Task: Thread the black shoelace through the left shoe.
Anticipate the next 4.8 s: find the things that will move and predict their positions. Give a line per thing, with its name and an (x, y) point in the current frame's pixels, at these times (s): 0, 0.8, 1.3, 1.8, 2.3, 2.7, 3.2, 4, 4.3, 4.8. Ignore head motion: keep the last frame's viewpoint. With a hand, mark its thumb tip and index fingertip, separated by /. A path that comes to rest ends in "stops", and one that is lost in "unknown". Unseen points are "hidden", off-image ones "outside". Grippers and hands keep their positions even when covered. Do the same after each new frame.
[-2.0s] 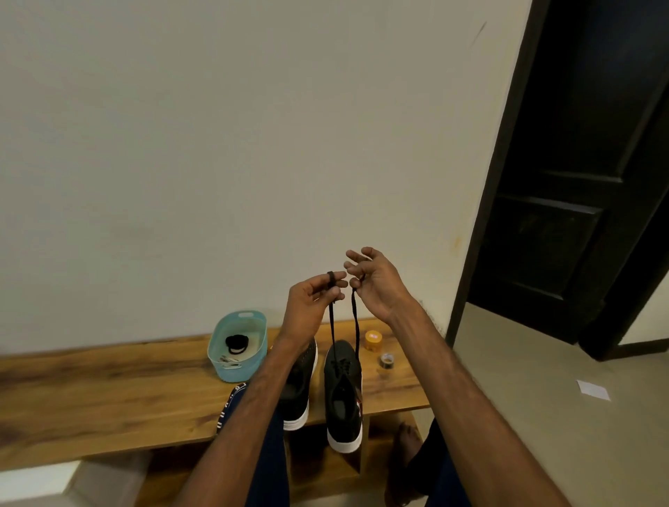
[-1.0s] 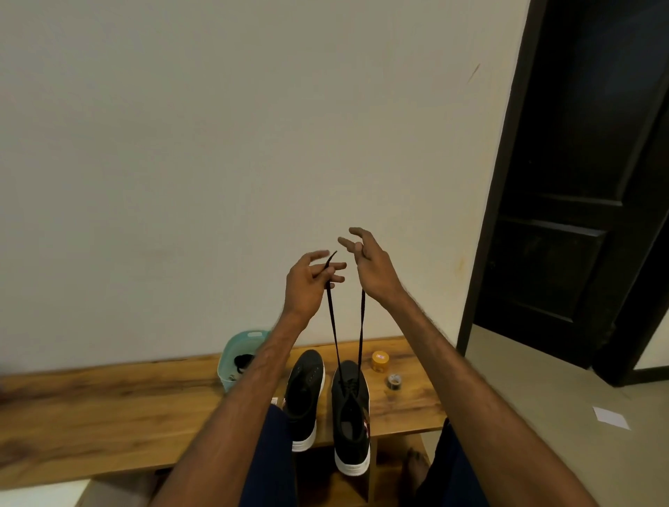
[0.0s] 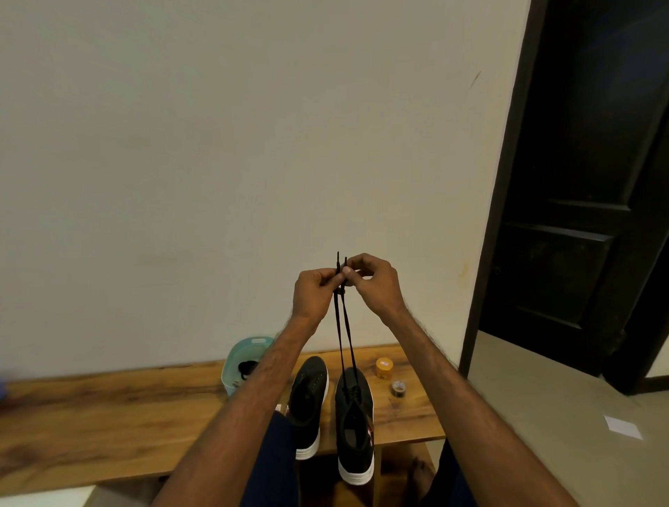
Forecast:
black shoelace: (345, 324) (352, 326) (352, 328) (334, 341) (348, 366) (356, 358) (352, 396) stops
left hand: (342, 275)/(347, 270) (347, 274)/(339, 270) (348, 279)/(340, 282) (344, 309)/(337, 309) (339, 350)/(331, 354) (296, 357)/(301, 358) (339, 397)/(330, 390) (309, 399)/(306, 393) (342, 398)/(341, 392) (343, 399)/(342, 398)
right hand: (347, 269)/(345, 267) (354, 267)/(346, 267) (348, 271)/(351, 269) (346, 315)/(342, 310) (348, 360)/(341, 346) (400, 351)/(392, 352) (368, 402)/(371, 400) (401, 399)/(403, 400) (366, 410)/(362, 405) (357, 408)/(361, 405)

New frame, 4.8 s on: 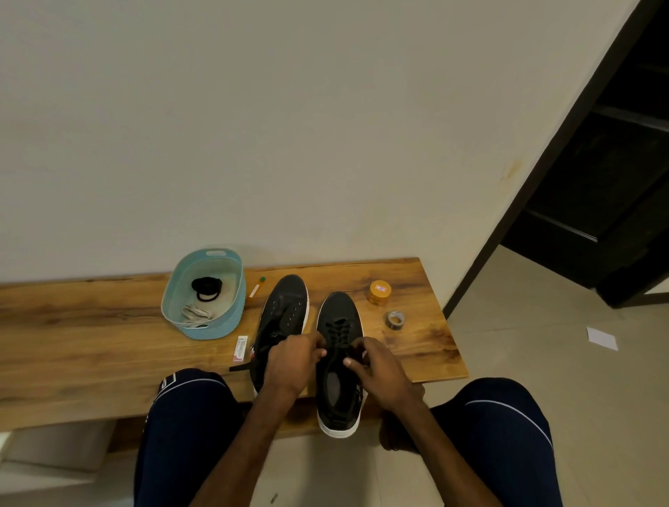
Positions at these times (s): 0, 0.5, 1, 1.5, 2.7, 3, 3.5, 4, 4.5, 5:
black shoelace: (338, 343) (342, 339) (350, 331) (345, 332) (342, 329) (345, 330) (344, 329) (349, 337) (343, 341) (346, 326)
left hand: (327, 346)/(326, 342) (322, 335)/(325, 337) (331, 321)/(340, 334) (309, 314)/(321, 316) (342, 325)/(338, 317) (344, 342)/(338, 335) (349, 340)/(341, 334) (336, 324)/(325, 322) (327, 345)/(327, 347) (336, 316)/(345, 319)
right hand: (346, 358)/(351, 352) (373, 338)/(376, 341) (365, 323)/(356, 335) (385, 312)/(374, 317) (346, 325)/(342, 326) (353, 320)/(353, 322) (353, 321)/(350, 322) (375, 321)/(375, 307) (361, 341)/(361, 357) (358, 316)/(344, 317)

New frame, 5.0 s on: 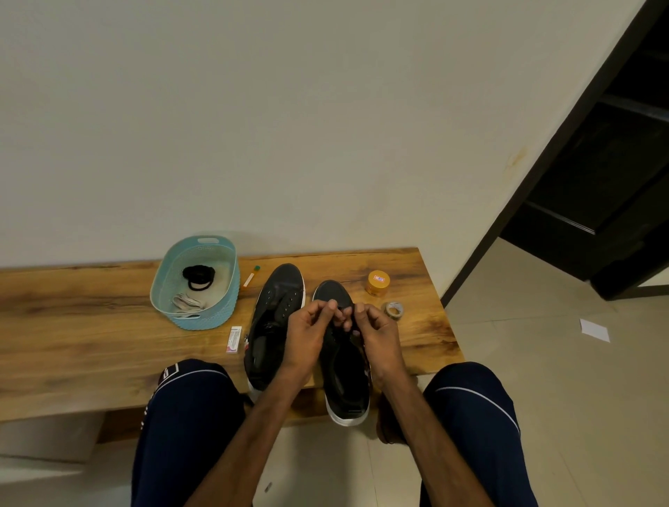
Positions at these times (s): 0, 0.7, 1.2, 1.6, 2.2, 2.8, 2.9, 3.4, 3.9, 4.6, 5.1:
black shoelace: (344, 318) (341, 323) (339, 319) (339, 319) (337, 327) (343, 329) (343, 331) (340, 330) (344, 336) (341, 342) (338, 324)
left hand: (334, 307)/(343, 311) (343, 334)/(335, 323) (342, 329)/(335, 326) (340, 328)/(334, 326) (337, 329)/(330, 333) (312, 316)/(310, 323) (308, 313)/(304, 318) (303, 316)/(303, 304) (343, 342)/(337, 313) (330, 339)/(345, 336) (340, 359)/(325, 354)
right hand: (357, 308)/(343, 309) (349, 326)/(347, 323) (341, 322)/(338, 327) (343, 328)/(341, 328) (341, 334)/(343, 328) (389, 329)/(381, 315) (400, 334)/(396, 318) (381, 341)/(380, 324) (354, 349)/(363, 347) (354, 357)/(351, 358) (340, 356)/(339, 317)

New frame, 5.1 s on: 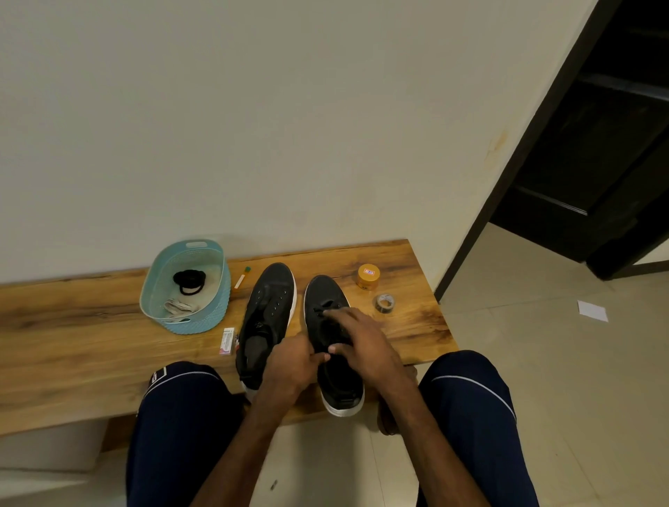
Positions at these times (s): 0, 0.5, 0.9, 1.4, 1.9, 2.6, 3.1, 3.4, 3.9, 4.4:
black sneaker with white sole: (331, 345) (331, 341) (338, 322) (340, 308) stops
black sneaker with white sole: (264, 324) (264, 324) (264, 324) (264, 324) (264, 324) (264, 324) (264, 324) (263, 329) (274, 339) (274, 341)
black shoelace: (189, 280) (189, 280) (189, 280) (189, 280) (189, 280) (184, 301) (241, 254) (289, 296) (303, 316) (276, 318)
black shoelace: (327, 319) (331, 292) stops
left hand: (330, 353)/(315, 349) (331, 357)/(311, 338) (321, 338)/(316, 328) (221, 325)/(211, 294) (205, 351)/(203, 325) (211, 358)/(169, 323) (202, 317)/(180, 294) (257, 349)/(240, 332) (274, 361)/(256, 335) (260, 319)/(271, 328)
right hand: (330, 350)/(326, 312) (337, 367)/(356, 325) (349, 341)/(360, 331) (286, 332)/(288, 314) (232, 361)/(243, 345) (197, 303)/(189, 297) (247, 269)/(247, 264) (297, 305)/(293, 302) (302, 323)/(301, 318) (278, 339)/(279, 325)

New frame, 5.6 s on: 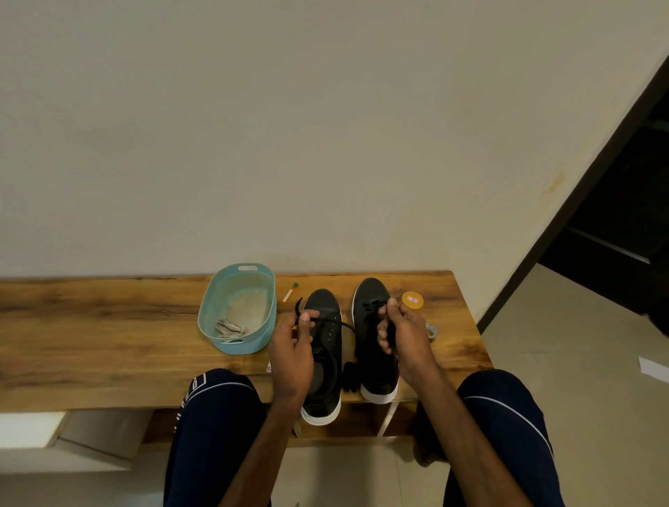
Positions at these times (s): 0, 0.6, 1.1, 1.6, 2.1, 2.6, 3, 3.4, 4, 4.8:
black sneaker with white sole: (324, 356) (324, 356) (324, 356) (324, 356) (325, 354) (333, 377) (334, 379) (335, 380) (329, 383) (328, 383)
black shoelace: (353, 371) (356, 382) (360, 373) (366, 376) (371, 376) (370, 383) (370, 387) (367, 388) (361, 403) (374, 361)
left hand: (303, 315)/(314, 312) (326, 338)/(338, 348) (314, 313)/(319, 307) (345, 332)/(354, 341) (337, 329)/(322, 326) (343, 349)/(339, 343) (339, 341)/(348, 336) (339, 333)/(342, 334) (327, 342)/(311, 336) (306, 343)/(316, 341)
right hand: (391, 300)/(379, 314) (362, 349)/(364, 355) (383, 291)/(380, 294) (347, 321)/(344, 322) (367, 315)/(364, 318) (357, 328)/(360, 338) (356, 331)/(359, 338) (352, 326)/(352, 322) (335, 330)/(335, 333) (319, 340)/(317, 341)

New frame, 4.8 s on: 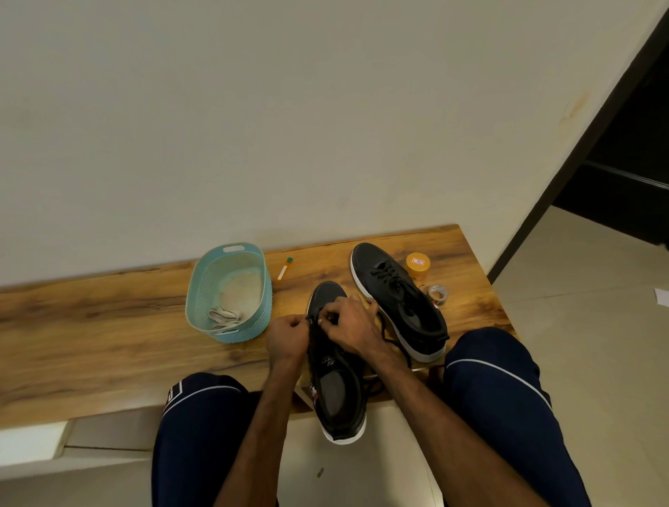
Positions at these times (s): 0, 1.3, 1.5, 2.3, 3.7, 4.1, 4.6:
black shoelace: (383, 337) (387, 338) (385, 336) (385, 341) (290, 310) (363, 335) (331, 313)
left hand: (307, 325)/(317, 321) (309, 324)/(312, 321) (307, 324)/(310, 321) (315, 325)/(305, 329) (279, 296)/(292, 303) (334, 357)/(316, 350) (314, 354)/(302, 349)
right hand: (320, 319)/(319, 320) (321, 317)/(320, 319) (311, 319)/(319, 318) (317, 346)/(342, 299) (328, 336)/(358, 315) (359, 302)/(354, 290) (345, 369)/(355, 351)

